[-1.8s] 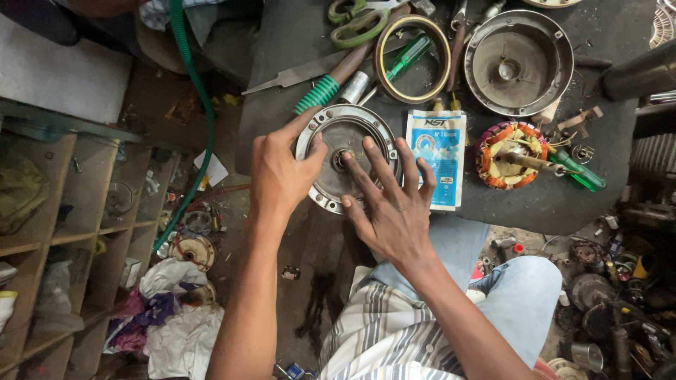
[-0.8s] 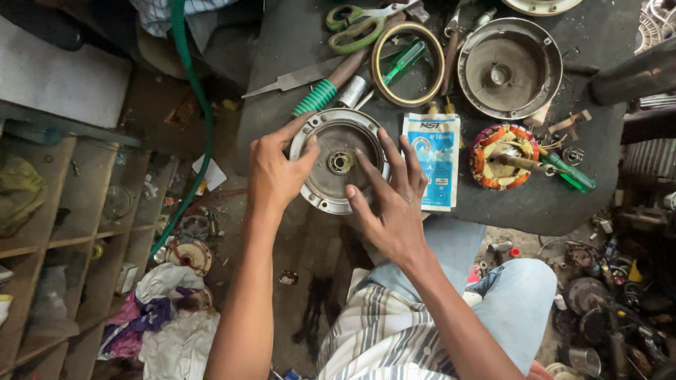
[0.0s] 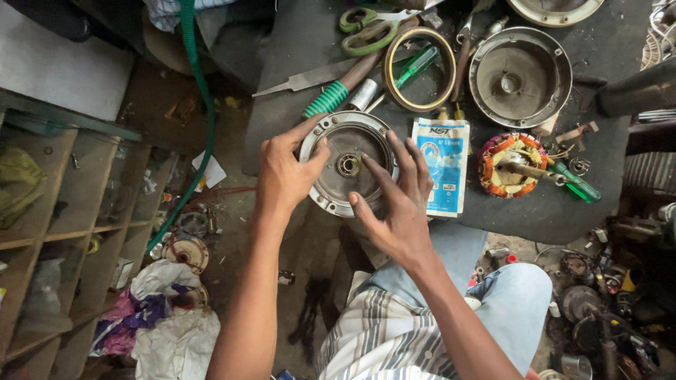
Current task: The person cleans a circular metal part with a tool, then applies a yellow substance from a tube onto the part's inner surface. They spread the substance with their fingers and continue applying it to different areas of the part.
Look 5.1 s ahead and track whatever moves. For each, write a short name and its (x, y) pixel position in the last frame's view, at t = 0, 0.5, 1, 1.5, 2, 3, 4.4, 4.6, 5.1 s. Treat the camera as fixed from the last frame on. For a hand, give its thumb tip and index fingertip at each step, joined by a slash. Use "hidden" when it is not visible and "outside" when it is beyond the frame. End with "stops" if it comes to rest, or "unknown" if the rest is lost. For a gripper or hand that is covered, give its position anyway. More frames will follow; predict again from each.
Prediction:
round silver motor end cover with bearing: (349, 164) (350, 162) (354, 161) (358, 157) (352, 150) (351, 148) (360, 154) (363, 152) (367, 143)
left hand: (325, 140)/(322, 112) (327, 136)/(325, 109) (330, 131)/(324, 107) (329, 131)/(318, 108) (321, 129)/(316, 111) (318, 132)/(314, 121) (324, 141)/(319, 124) (324, 148)/(314, 120) (329, 156)/(313, 133)
right hand: (352, 198)/(365, 160) (349, 203)/(364, 166) (351, 198)/(364, 153) (371, 208)/(385, 164) (352, 196)/(359, 157) (423, 145)/(396, 117) (365, 176)/(375, 135) (417, 188)/(426, 151) (445, 181)/(473, 153)

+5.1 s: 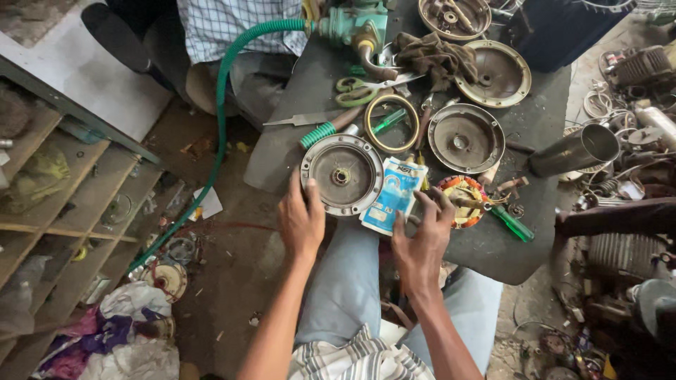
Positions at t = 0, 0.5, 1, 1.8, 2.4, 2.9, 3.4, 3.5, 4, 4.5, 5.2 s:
blue and white grease pouch: (393, 196) (419, 236) (436, 287) (433, 299) (437, 306) (431, 313) (429, 322) (426, 321) (431, 326) (421, 329) (304, 270)
left hand: (310, 180)/(301, 163) (402, 267)/(401, 243) (431, 293)/(426, 277) (429, 291)/(419, 279) (432, 296)/(430, 287) (446, 302)/(432, 285) (442, 308)/(432, 290) (441, 310)/(436, 289) (432, 310)/(438, 293) (427, 309)/(424, 293) (304, 235)/(281, 209)
right hand: (400, 213)/(421, 191) (445, 265)/(471, 242) (436, 282)/(468, 245) (446, 289)/(472, 252) (452, 298)/(474, 268) (446, 304)/(468, 269) (450, 309)/(456, 272) (449, 308)/(457, 272) (449, 314)/(448, 282) (440, 313)/(435, 287) (382, 228)/(387, 197)

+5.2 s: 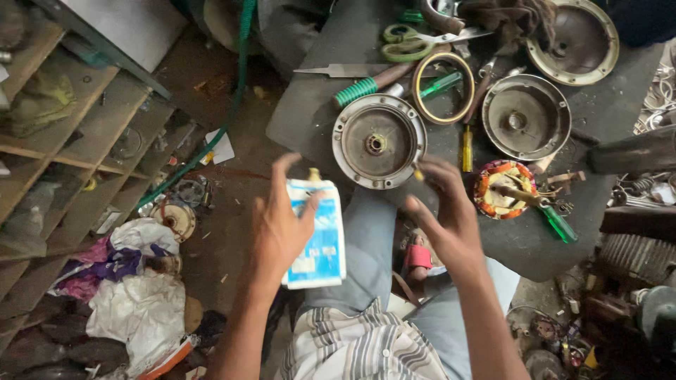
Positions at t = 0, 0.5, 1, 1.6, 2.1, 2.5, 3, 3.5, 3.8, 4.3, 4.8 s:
blue and white grease pouch: (314, 233) (321, 177) (328, 174) (333, 178) (332, 178) (332, 181) stops
left hand: (320, 196)/(297, 164) (318, 164)/(318, 159) (349, 158)/(332, 164) (354, 161)/(335, 166) (353, 159)/(335, 165) (353, 160)/(336, 167) (354, 164)/(335, 170) stops
right hand: (409, 202)/(420, 168) (439, 117)/(419, 94) (433, 146)/(428, 116) (415, 156)/(390, 143) (397, 162)/(395, 139) (383, 172)/(391, 150) (438, 146)/(442, 113) (419, 153)/(433, 119) (412, 160)/(415, 129) (402, 174)/(394, 157) (385, 175)/(387, 150)

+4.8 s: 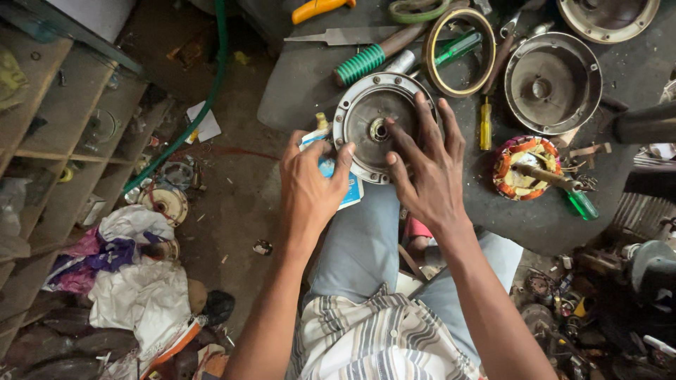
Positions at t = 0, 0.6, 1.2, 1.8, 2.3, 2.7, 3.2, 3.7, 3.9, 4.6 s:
right hand: (388, 154)/(389, 125) (418, 140)/(397, 120) (385, 155)/(398, 120) (381, 163)/(396, 121) (380, 158)/(402, 133) (395, 159)/(407, 117) (392, 155)/(388, 121) (386, 160)/(394, 118) (386, 165)/(396, 127) (374, 153)/(391, 128)

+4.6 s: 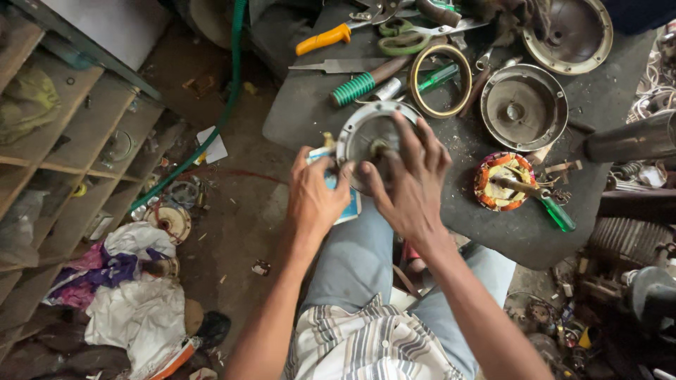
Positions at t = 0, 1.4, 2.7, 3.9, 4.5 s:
blue and white grease pouch: (333, 185) (395, 260) (421, 272) (422, 292) (408, 285)
left hand: (353, 163)/(335, 163) (393, 277)/(386, 264) (416, 291)/(406, 276) (419, 287)/(401, 268) (412, 279)/(398, 261)
right hand: (367, 167)/(383, 146) (412, 242)/(433, 209) (420, 282)/(458, 236) (423, 282)/(448, 239) (418, 282)/(443, 237)

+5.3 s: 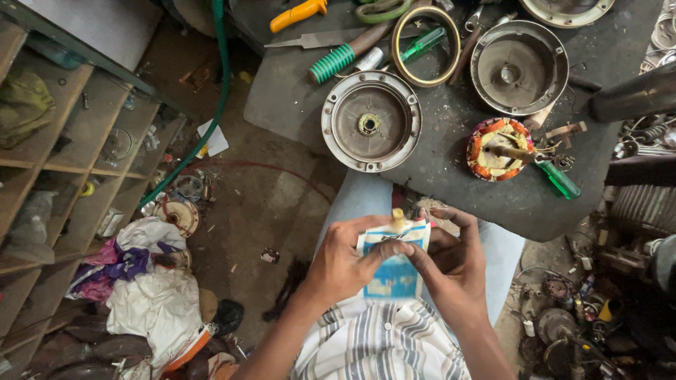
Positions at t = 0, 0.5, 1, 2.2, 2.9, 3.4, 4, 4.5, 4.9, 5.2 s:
blue and white grease pouch: (393, 260) (397, 261) (389, 270) (380, 269) (326, 233) (312, 186) (325, 157) (326, 156) (328, 149) (329, 145)
left hand: (409, 247)/(397, 223) (401, 251)/(402, 235) (400, 245)/(396, 239) (391, 237)/(385, 245) (335, 199)/(317, 177) (310, 179)/(314, 162) (344, 137)/(326, 136) (345, 138)/(327, 136) (347, 130)/(326, 128) (347, 124)/(327, 125)
right hand: (411, 248)/(437, 214) (413, 259)/(416, 226) (420, 232)/(417, 211) (402, 220)/(393, 202) (406, 185)/(435, 155) (410, 112)/(442, 74) (377, 136)/(384, 109) (375, 134)/(383, 111) (380, 140)/(390, 104) (381, 141)/(383, 106)

